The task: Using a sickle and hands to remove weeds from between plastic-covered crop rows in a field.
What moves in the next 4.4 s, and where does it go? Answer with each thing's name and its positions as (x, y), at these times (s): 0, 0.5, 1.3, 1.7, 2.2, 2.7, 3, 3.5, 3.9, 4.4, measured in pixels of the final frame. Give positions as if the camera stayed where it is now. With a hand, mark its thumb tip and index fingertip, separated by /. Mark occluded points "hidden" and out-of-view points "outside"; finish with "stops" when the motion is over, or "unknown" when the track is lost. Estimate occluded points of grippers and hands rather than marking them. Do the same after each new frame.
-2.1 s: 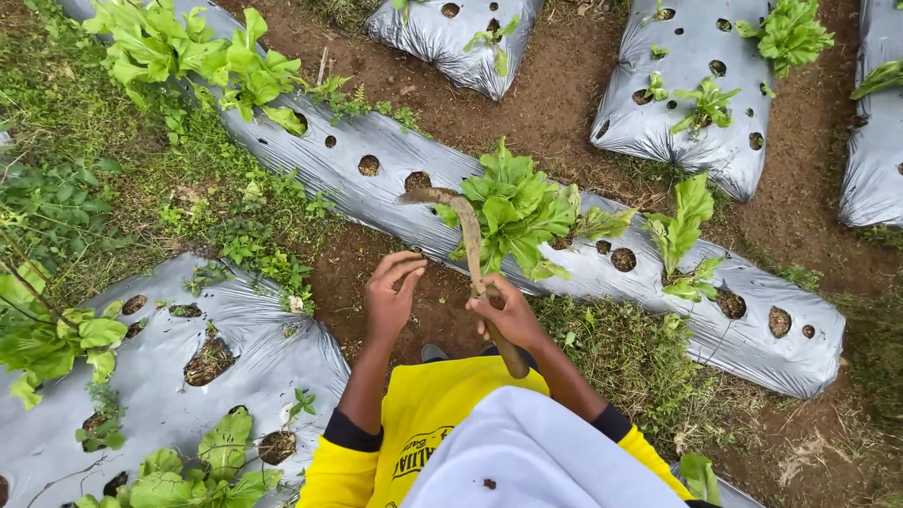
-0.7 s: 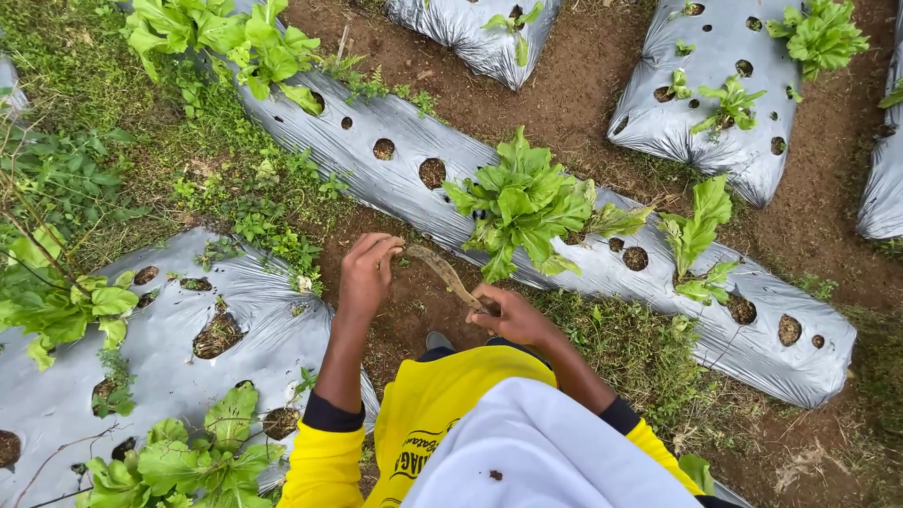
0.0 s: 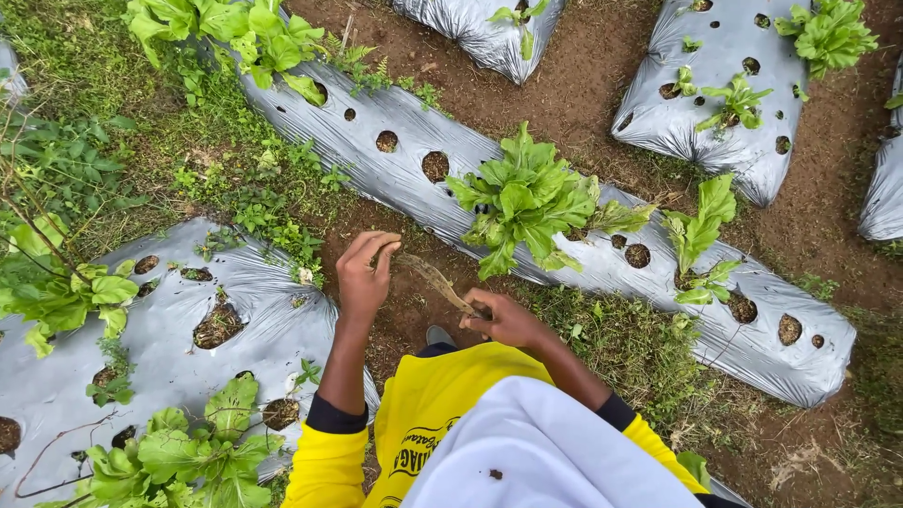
curved sickle with wooden handle: (446, 288) (445, 285) (449, 284) (450, 284) (449, 283) (444, 286) (444, 286) (443, 284) (453, 266) (449, 270)
left hand: (395, 242)/(399, 239) (413, 256)/(410, 252) (420, 262)/(429, 258) (422, 261)/(430, 253) (422, 257)/(431, 250) (424, 264)/(427, 261) (425, 266)/(429, 261) (418, 266)/(425, 261) (420, 264)/(423, 261) (431, 265)/(427, 264)

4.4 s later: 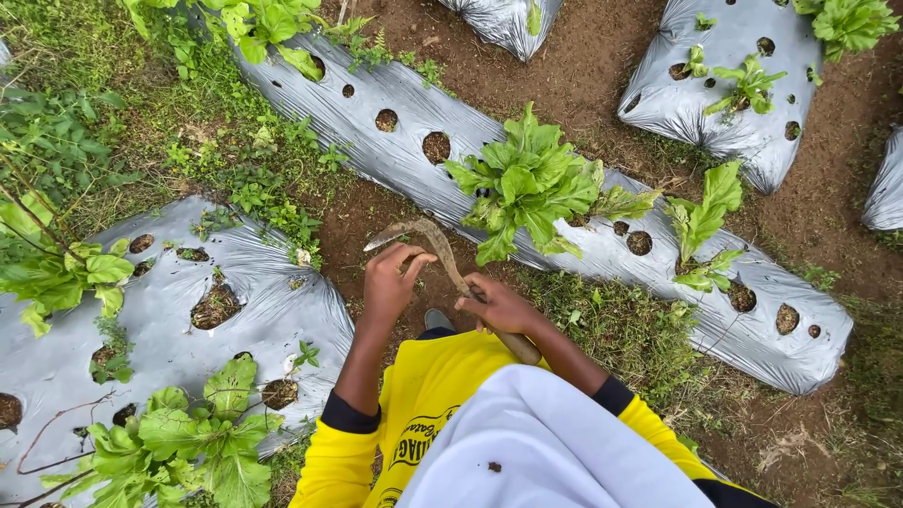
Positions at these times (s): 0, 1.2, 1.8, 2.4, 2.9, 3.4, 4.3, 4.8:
curved sickle with wooden handle: (447, 260) (492, 261) (529, 215) (538, 202) (527, 181) (520, 183) (513, 167) (458, 205)
left hand: (429, 254)/(425, 253) (397, 347)/(398, 326) (494, 423)/(490, 425) (546, 393)/(537, 378) (543, 374)/(538, 366) (542, 364)/(533, 357) (544, 370)/(537, 353) (481, 373)/(484, 372)
right hand: (459, 300)/(459, 287) (500, 303)/(508, 304) (583, 251)/(590, 241) (598, 218)/(600, 223) (577, 207)/(581, 211) (563, 152)/(569, 157) (543, 185)/(554, 191) (484, 215)/(483, 206)

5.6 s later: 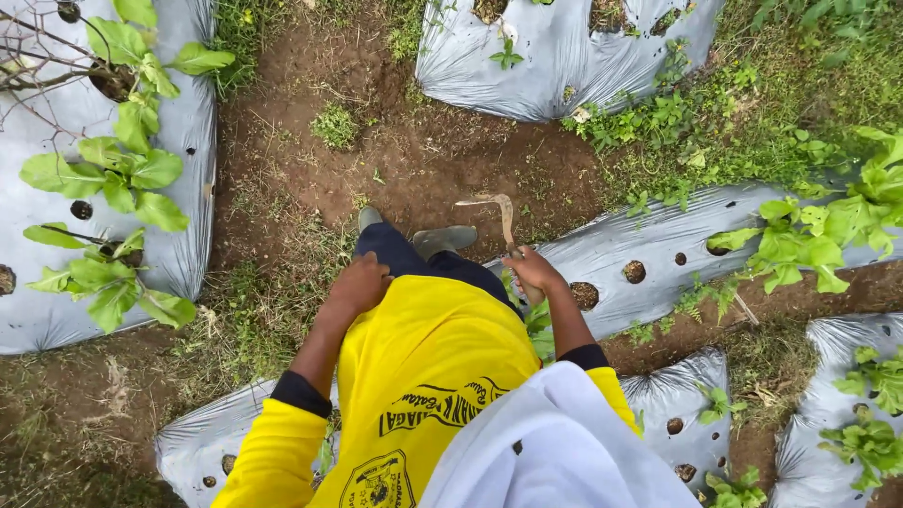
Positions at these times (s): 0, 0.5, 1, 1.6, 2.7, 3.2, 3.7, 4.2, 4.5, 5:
curved sickle with wooden handle: (508, 234) (465, 260) (509, 263) (611, 280) (815, 250) outside outside outside outside outside
left hand: (393, 275)/(383, 279) (364, 279)/(356, 291) (387, 259)/(380, 264) (561, 228)/(538, 228) outside/(894, 138) outside outside outside outside outside
right hand: (501, 257)/(516, 252) (460, 280)/(471, 282) (490, 278)/(503, 278) (586, 289)/(577, 295) (779, 240)/(765, 248) outside outside outside outside outside

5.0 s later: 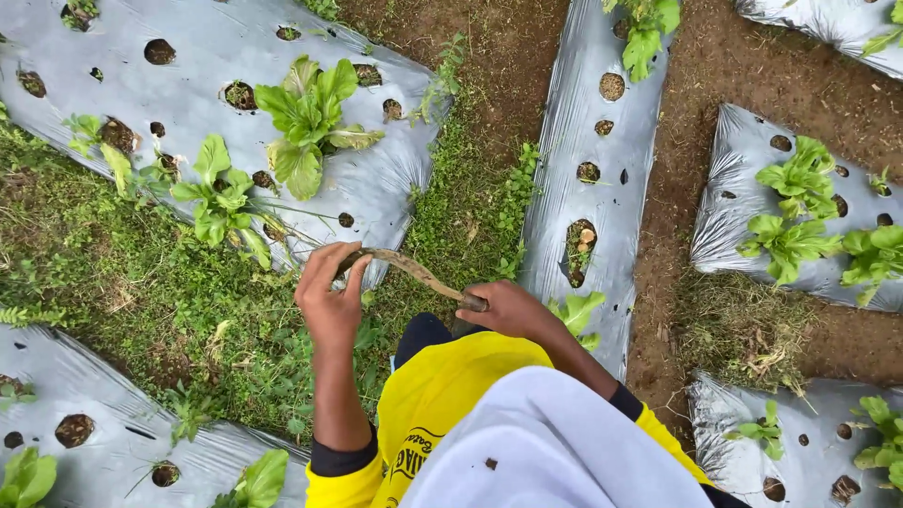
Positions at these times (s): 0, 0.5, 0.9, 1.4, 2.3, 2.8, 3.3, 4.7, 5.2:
curved sickle with wooden handle: (423, 277) (460, 183) (469, 49) (497, 14) outside outside (502, 2) (498, 7) (508, 0)
left hand: (361, 257)/(354, 246) (391, 140)/(391, 136) outside/(390, 7) outside outside outside outside outside outside
right hand: (458, 307)/(464, 309) (484, 228)/(509, 238) (483, 103)/(491, 112) (501, 57)/(512, 45) (506, 22)/(508, 33) (502, 38)/(511, 40) (508, 50)/(516, 52) (500, 44)/(508, 50) (504, 41)/(506, 46)

